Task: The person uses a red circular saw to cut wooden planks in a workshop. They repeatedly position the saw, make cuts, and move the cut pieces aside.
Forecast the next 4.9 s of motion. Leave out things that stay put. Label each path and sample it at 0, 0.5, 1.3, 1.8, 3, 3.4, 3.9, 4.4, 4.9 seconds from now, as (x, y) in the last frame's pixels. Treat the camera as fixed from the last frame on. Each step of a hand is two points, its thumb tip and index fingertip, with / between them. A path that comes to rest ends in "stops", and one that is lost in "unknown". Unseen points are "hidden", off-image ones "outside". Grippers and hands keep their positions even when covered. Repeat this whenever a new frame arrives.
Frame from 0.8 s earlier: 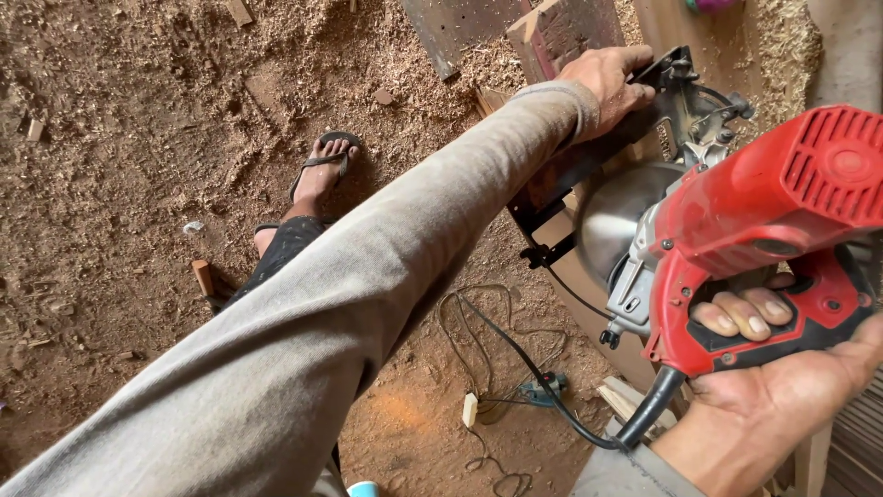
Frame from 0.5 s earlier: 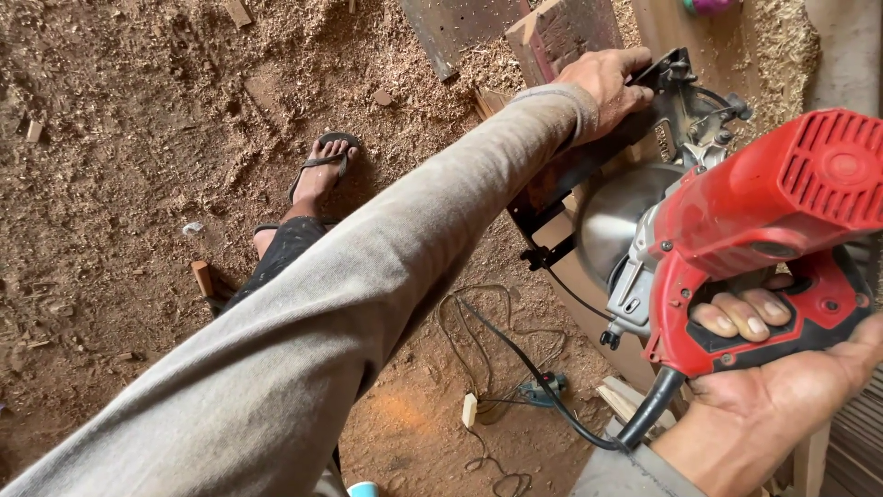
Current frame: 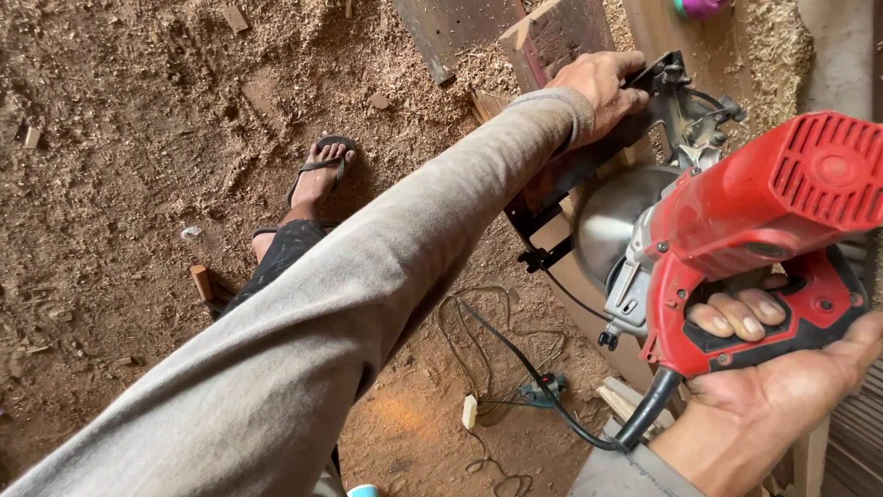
red circular saw: (728, 237) (729, 241) (726, 234) (726, 234) (726, 229) (735, 220) (734, 216) (733, 210) (721, 205)
left hand: (643, 95)/(646, 60) (634, 117)/(645, 96) (618, 113)/(639, 83) (620, 116)/(635, 86) (622, 111)/(618, 81) (632, 98)/(611, 83) (632, 95)/(609, 81) (633, 89)/(619, 86) (625, 98)/(607, 71)
right hand: (882, 309)/(782, 291) outside/(782, 298) outside/(781, 294) outside/(781, 293) (882, 302)/(788, 305) (882, 291)/(798, 298) outside/(802, 297) outside/(802, 291) outside/(799, 284)

